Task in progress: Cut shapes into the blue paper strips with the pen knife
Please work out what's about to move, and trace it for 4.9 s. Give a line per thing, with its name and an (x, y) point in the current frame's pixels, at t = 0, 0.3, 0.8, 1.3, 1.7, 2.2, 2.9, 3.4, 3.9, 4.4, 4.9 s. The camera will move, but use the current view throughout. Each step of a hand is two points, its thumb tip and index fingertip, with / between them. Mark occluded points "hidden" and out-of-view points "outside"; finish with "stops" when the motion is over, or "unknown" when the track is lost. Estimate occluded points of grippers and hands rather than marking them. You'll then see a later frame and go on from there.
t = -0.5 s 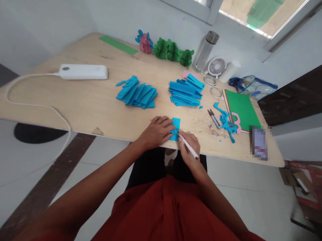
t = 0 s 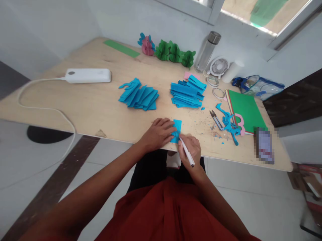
white pen: (187, 152) (195, 146) (191, 147) (188, 148) (187, 149) (190, 148) (187, 149) (189, 149) (187, 150) (189, 149) (186, 149)
right hand: (180, 142)/(177, 135) (184, 141)/(180, 138) (179, 143)/(177, 145) (176, 143)/(175, 145) (176, 143)/(174, 145) (178, 143)/(176, 145) (177, 143)/(175, 145) (179, 142)/(177, 145) (177, 143)/(174, 145) stops

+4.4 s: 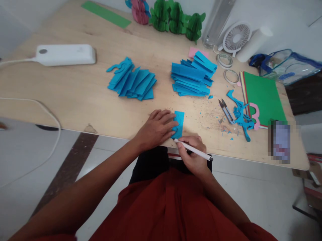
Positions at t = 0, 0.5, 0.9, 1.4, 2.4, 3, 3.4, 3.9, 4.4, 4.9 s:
white pen: (193, 150) (190, 149) (192, 150) (197, 149) (198, 148) (198, 148) (198, 148) (196, 147) (204, 148) (192, 148)
right hand: (180, 142)/(177, 144) (178, 142)/(175, 144) (181, 141)/(178, 144) (185, 140)/(183, 142) (186, 140)/(184, 143) (187, 139)/(185, 141) (188, 139)/(185, 140) (187, 137)/(184, 138) (193, 139)/(189, 133) (183, 138)/(179, 129)

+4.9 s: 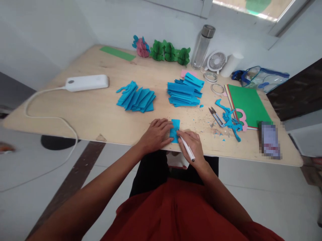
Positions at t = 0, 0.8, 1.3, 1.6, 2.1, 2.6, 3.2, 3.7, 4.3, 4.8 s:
white pen: (187, 148) (187, 148) (184, 148) (183, 149) (182, 151) stops

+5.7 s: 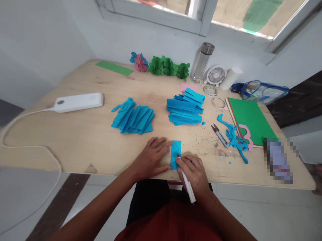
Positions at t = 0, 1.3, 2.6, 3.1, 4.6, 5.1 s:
white pen: (188, 185) (189, 182) (189, 151) (188, 155) (187, 165) (186, 167)
right hand: (180, 168)/(175, 160) (181, 167)/(175, 160) (176, 147)/(175, 147) (177, 149)/(175, 149) (179, 158)/(174, 151) (178, 157)/(173, 151)

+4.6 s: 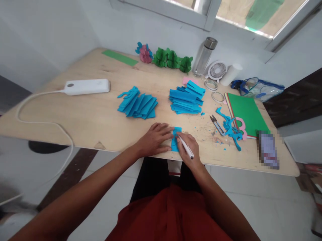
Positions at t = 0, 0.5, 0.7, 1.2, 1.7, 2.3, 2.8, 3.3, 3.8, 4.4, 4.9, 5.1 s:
white pen: (186, 147) (185, 148) (185, 148) (185, 148) (185, 147) (185, 147) (194, 139) (190, 138) stops

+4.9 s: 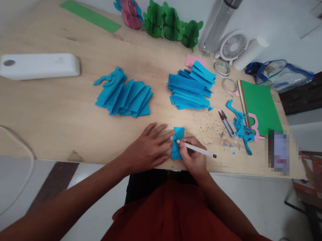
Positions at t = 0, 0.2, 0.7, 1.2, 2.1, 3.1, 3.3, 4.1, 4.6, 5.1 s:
white pen: (197, 149) (197, 149) (199, 149) (198, 147) (193, 172) (194, 172) (201, 164) (199, 155) stops
right hand: (181, 143)/(180, 144) (182, 143)/(181, 145) (184, 142)/(182, 143) (183, 141)/(182, 140) (183, 161)/(178, 153) (184, 161)/(178, 153) (187, 158)/(182, 151) (183, 150)/(182, 150) stops

